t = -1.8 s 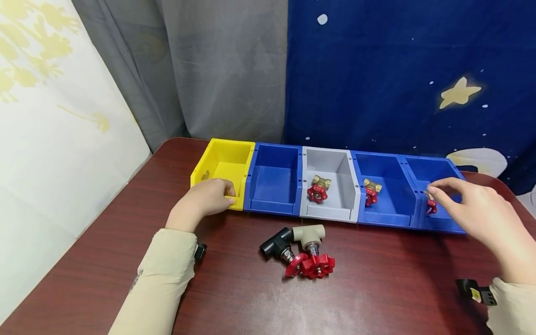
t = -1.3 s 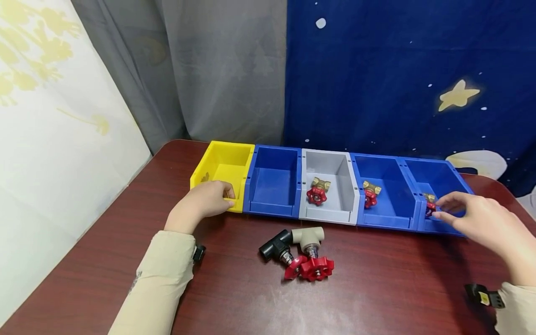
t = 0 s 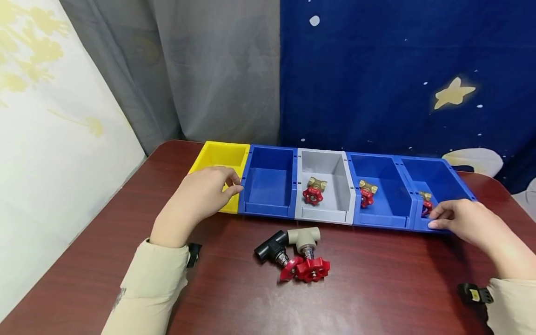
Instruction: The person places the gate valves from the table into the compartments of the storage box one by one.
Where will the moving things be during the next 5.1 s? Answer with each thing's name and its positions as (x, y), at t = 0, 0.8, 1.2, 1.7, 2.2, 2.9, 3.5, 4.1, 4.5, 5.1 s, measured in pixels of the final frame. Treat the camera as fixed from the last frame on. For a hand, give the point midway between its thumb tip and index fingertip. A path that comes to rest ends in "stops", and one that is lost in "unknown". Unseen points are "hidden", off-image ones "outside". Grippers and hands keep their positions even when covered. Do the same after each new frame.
black gate valve with red handwheel: (281, 257) (281, 257) (281, 257) (284, 256) (285, 256) (282, 254) (276, 244) (272, 231) (270, 219) (268, 196)
left hand: (235, 190) (274, 234) (276, 250) (279, 257) (282, 259) (277, 257) (277, 241) (277, 227) (277, 215) (275, 190)

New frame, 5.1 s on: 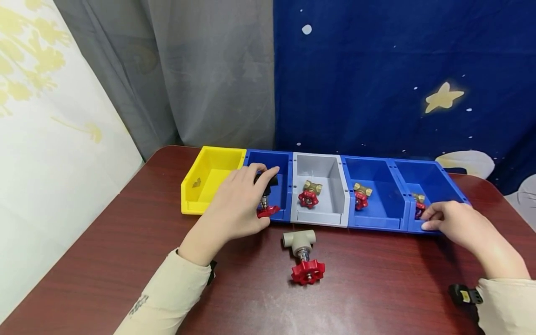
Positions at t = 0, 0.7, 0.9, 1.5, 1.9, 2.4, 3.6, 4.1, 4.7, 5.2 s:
black gate valve with red handwheel: (264, 199) (266, 185) (268, 182) (266, 174) (271, 180) (274, 189) stops
left hand: (270, 193) (269, 179) (271, 175) (268, 168) (272, 174) (273, 185) (275, 187) (276, 194) (287, 207) (295, 227)

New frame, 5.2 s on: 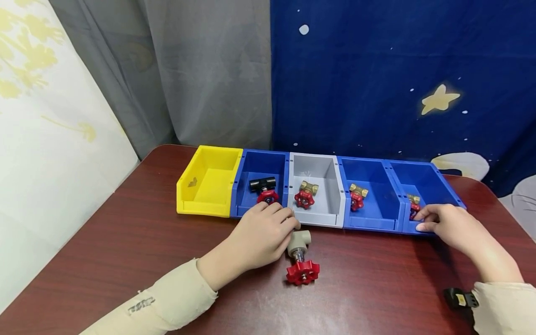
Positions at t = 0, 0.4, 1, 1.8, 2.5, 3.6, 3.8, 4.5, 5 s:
beige gate valve with red handwheel: (299, 256) (299, 256) (300, 255) (303, 256) (302, 257) (291, 261) (283, 259) (252, 251) (248, 236)
left hand: (290, 227) (298, 242) (305, 249) (311, 263) (310, 268) (300, 269) (292, 268) (260, 260) (254, 243)

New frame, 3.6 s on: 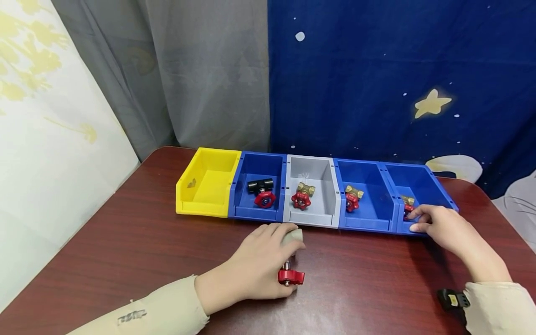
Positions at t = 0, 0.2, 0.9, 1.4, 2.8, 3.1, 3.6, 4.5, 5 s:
beige gate valve with red handwheel: (287, 261) (280, 258) (249, 250) (246, 235) (242, 225) (239, 220) (226, 208) (213, 179) (211, 172)
left hand: (295, 267) (287, 266) (257, 258) (251, 242) (249, 232) (245, 228) (234, 214) (218, 182) (215, 174)

